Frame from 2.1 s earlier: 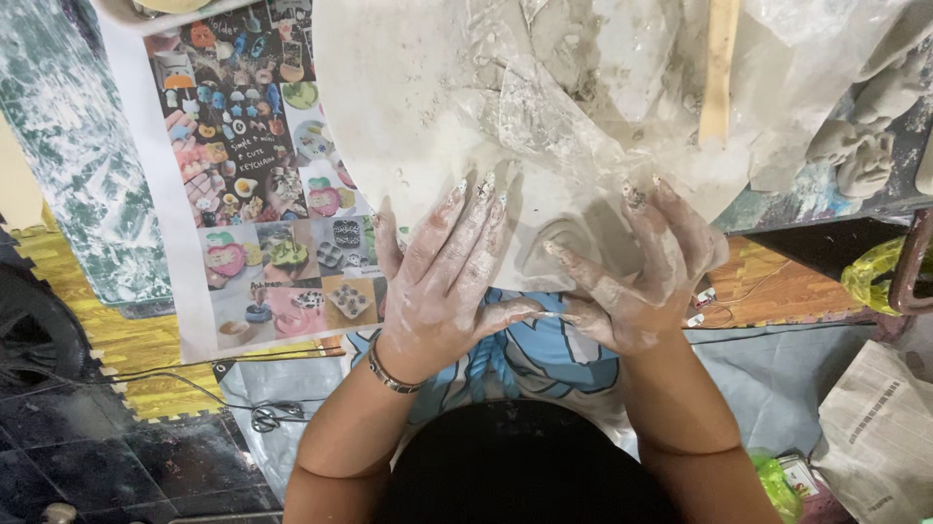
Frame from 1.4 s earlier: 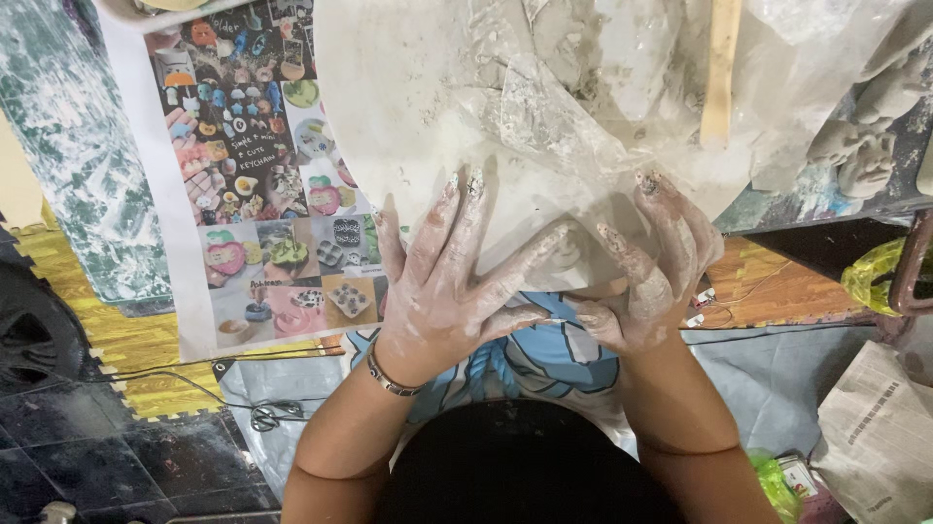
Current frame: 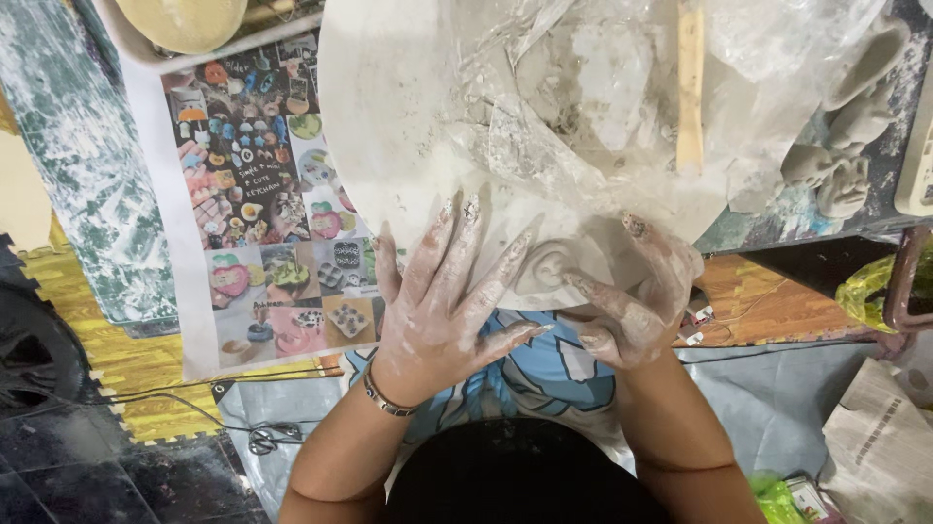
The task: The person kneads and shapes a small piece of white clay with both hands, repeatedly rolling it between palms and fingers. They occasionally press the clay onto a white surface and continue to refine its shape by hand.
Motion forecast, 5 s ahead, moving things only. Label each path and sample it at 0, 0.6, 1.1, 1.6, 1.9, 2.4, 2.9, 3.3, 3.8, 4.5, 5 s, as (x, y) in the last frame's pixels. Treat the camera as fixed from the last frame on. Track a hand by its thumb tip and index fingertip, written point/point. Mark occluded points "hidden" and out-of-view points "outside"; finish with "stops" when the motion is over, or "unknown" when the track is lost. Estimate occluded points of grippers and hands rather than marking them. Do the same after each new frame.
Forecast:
small oval clay piece: (548, 268) (546, 265) (546, 267) (547, 267) (550, 257) (550, 257) (557, 272) (559, 274) (576, 300) stops
left hand: (544, 325)/(521, 238) (543, 321)/(519, 236) (541, 317)/(517, 236) (543, 319)/(517, 236) (537, 308)/(511, 224) (538, 310)/(535, 235) (535, 311)/(510, 222) (533, 311)/(509, 223) (530, 303)/(508, 224) (526, 298)/(513, 221) (522, 298)/(506, 219)
right hand: (573, 338)/(569, 267) (578, 340)/(562, 275) (582, 344)/(568, 280) (591, 346)/(581, 284) (621, 350)/(626, 307) (589, 305)/(613, 261) (554, 288)/(565, 260) (549, 278)/(558, 253) (654, 240)/(683, 210) (648, 289)/(659, 257) (630, 275)/(698, 245)

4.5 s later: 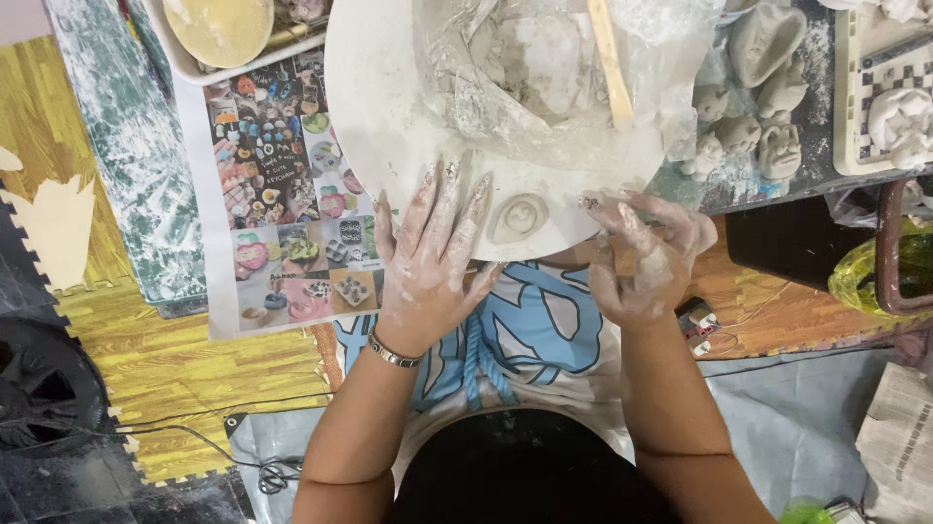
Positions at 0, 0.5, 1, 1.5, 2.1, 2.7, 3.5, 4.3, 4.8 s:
small oval clay piece: (519, 217) (519, 217) (519, 217) (519, 217) (519, 217) (544, 220) (542, 224) stops
left hand: (501, 259)/(480, 187) (499, 260)/(475, 187) (466, 244)/(459, 204) (475, 245)/(466, 198) (516, 269)/(493, 205) (514, 267)/(502, 209) (513, 268)/(497, 208) stops
right hand: (604, 245)/(601, 208) (585, 231)/(624, 188) (609, 195)/(636, 183) (613, 190)/(626, 165) (629, 192)/(652, 159) (559, 280)/(581, 245) (560, 273)/(585, 251) (556, 274)/(588, 243) (555, 280)/(581, 242)

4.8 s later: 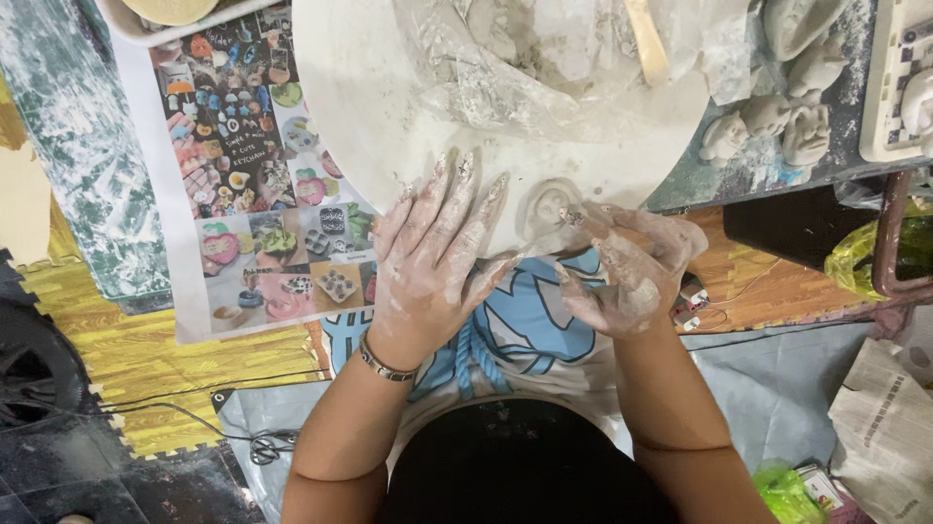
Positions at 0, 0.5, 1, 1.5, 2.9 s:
left hand: (513, 251)/(494, 184) (514, 254)/(495, 183) (544, 301)/(530, 241) (454, 224)/(448, 220) (180, 519)/(195, 513)
right hand: (560, 263)/(594, 224) (558, 265)/(579, 225) (610, 321)/(666, 217) (654, 334)/(716, 272) (772, 431)/(784, 408)

